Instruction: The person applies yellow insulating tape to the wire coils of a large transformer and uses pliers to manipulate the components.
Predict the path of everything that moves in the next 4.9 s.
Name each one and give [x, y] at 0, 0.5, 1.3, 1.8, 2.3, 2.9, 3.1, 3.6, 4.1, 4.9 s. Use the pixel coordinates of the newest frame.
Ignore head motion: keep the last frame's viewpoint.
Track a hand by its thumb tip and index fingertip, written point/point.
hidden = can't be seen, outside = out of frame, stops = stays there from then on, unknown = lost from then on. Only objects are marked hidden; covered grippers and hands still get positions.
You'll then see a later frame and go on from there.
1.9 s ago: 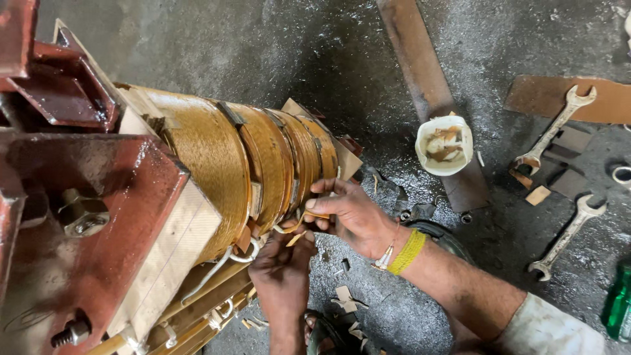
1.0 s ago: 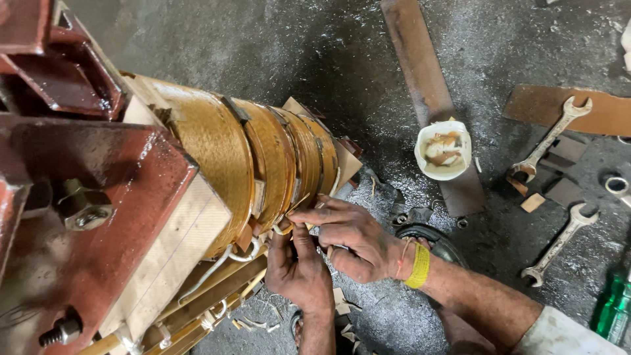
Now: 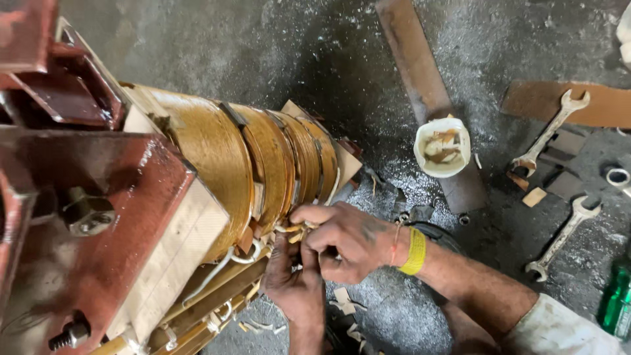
left hand: [303, 243]/[289, 230] [299, 233]/[299, 238] [301, 235]/[300, 239] [300, 235]/[302, 231] [302, 231]/[296, 219] [298, 232]/[296, 227] [296, 235]/[294, 229] [300, 248]/[288, 225] [304, 250]/[290, 228] [308, 243]/[310, 242]
right hand: [326, 261]/[331, 256] [340, 261]/[339, 254] [312, 233]/[307, 219] [316, 233]/[315, 210] [306, 219]/[309, 201] [321, 245]/[310, 227] [313, 242]/[307, 228] [307, 232]/[295, 206] [305, 236]/[290, 210] [304, 239]/[301, 229]

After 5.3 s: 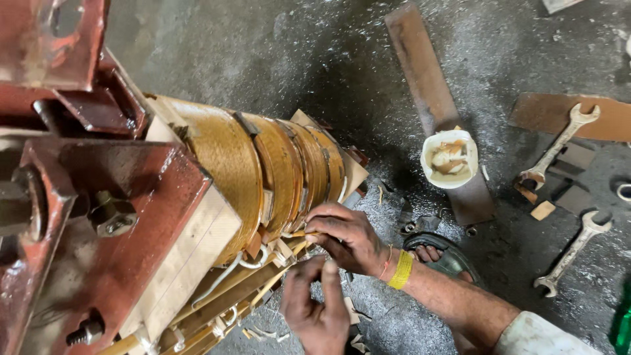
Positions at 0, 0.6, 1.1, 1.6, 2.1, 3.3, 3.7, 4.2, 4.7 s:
left hand: [326, 258]/[319, 249] [284, 232]/[288, 231] [286, 230]/[289, 222] [291, 227]/[293, 224] [292, 227]/[294, 225] [285, 233]/[298, 226] [286, 232]/[298, 225] [283, 234]/[295, 225] [288, 236]/[293, 222]
right hand: [309, 239]/[305, 228] [311, 243]/[301, 234] [430, 189]/[433, 169] [440, 185]/[447, 175] [435, 183]/[442, 171] [318, 264]/[305, 227] [316, 269]/[307, 233] [315, 264]/[299, 232] [318, 258]/[301, 223]

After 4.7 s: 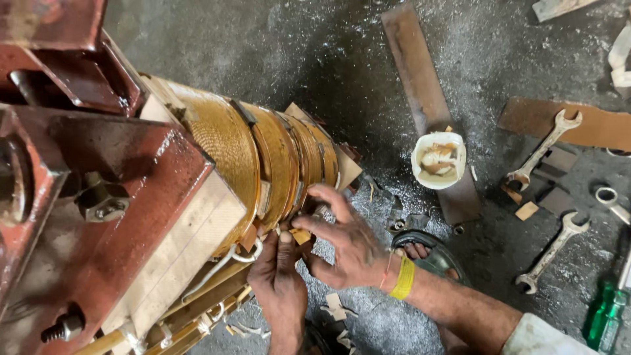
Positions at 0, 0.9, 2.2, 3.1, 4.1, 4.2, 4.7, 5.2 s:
left hand: [285, 236]/[290, 222] [283, 240]/[282, 225] [305, 264]/[286, 247] [298, 238]/[295, 230] [301, 242]/[301, 234] [297, 238]/[300, 233] [289, 247]/[300, 241] [294, 244]/[297, 235]
right hand: [316, 259]/[299, 223] [304, 260]/[293, 221] [307, 227]/[301, 220] [310, 226]/[319, 201] [313, 232]/[302, 204] [316, 237]/[301, 207] [308, 239]/[304, 226] [307, 230]/[303, 225]

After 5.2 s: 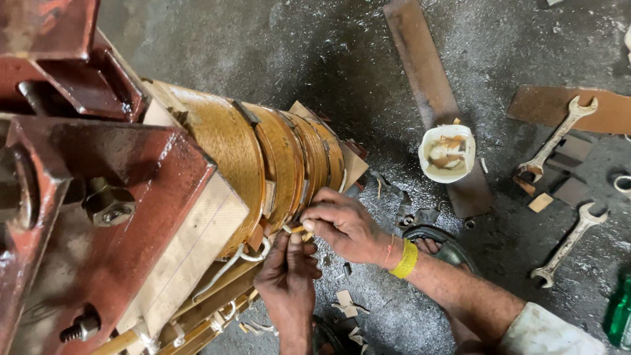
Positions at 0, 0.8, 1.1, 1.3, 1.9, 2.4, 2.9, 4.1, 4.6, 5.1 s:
left hand: [295, 239]/[297, 230] [269, 244]/[293, 243] [295, 239]/[299, 236] [290, 232]/[295, 234] [281, 275]/[297, 281] outside outside outside outside outside
right hand: [307, 225]/[303, 220] [313, 234]/[299, 220] [307, 221]/[300, 216] [335, 202]/[330, 186] [556, 302]/[549, 282] outside outside outside outside outside

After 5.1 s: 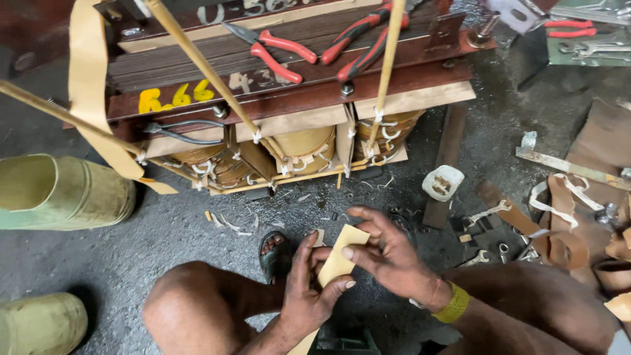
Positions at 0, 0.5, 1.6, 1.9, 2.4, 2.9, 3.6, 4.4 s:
short yellow insulating paper piece: hidden hidden hidden hidden hidden [379, 221] [487, 299] [486, 294]
left hand: [349, 280]/[317, 232] [333, 282]/[338, 284] [334, 278]/[338, 285] [335, 279]/[337, 286] [331, 277]/[331, 285] [335, 283]/[323, 253] [464, 316]/[455, 266] [443, 272]/[453, 268]
right hand: [347, 252]/[349, 210] [370, 228]/[373, 196] [384, 213]/[377, 197] [376, 230]/[373, 204] [382, 225]/[378, 198] [406, 204]/[412, 172] [536, 306]/[569, 269] [530, 321]/[543, 298]

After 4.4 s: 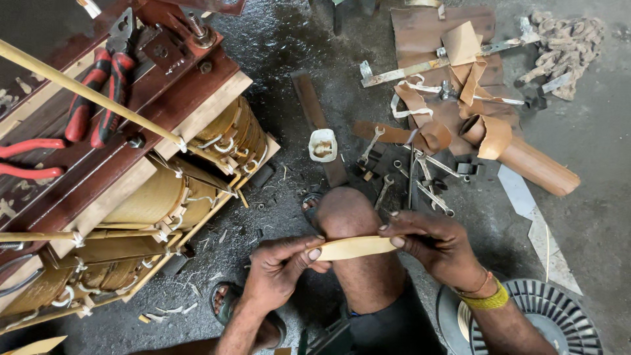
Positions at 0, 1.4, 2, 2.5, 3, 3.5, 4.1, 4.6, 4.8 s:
short yellow insulating paper piece: [355, 248] [351, 243] [354, 240] [348, 249] [355, 251] [391, 192] [303, 262] [336, 246] [285, 264]
left hand: [314, 253]/[322, 242] [309, 255]/[315, 253] [326, 246]/[320, 250] [320, 253]/[299, 236] [333, 253]/[309, 225] [324, 258]/[309, 230] [308, 264]/[310, 255] [284, 264]/[288, 253] [302, 270]/[294, 234]
right hand: [398, 243]/[393, 220] [399, 243]/[394, 237] [383, 236]/[410, 185] [386, 237]/[402, 195] [389, 227]/[406, 184] [413, 210]/[451, 169] [308, 263]/[301, 205] [364, 229]/[367, 161] [311, 249]/[298, 185]

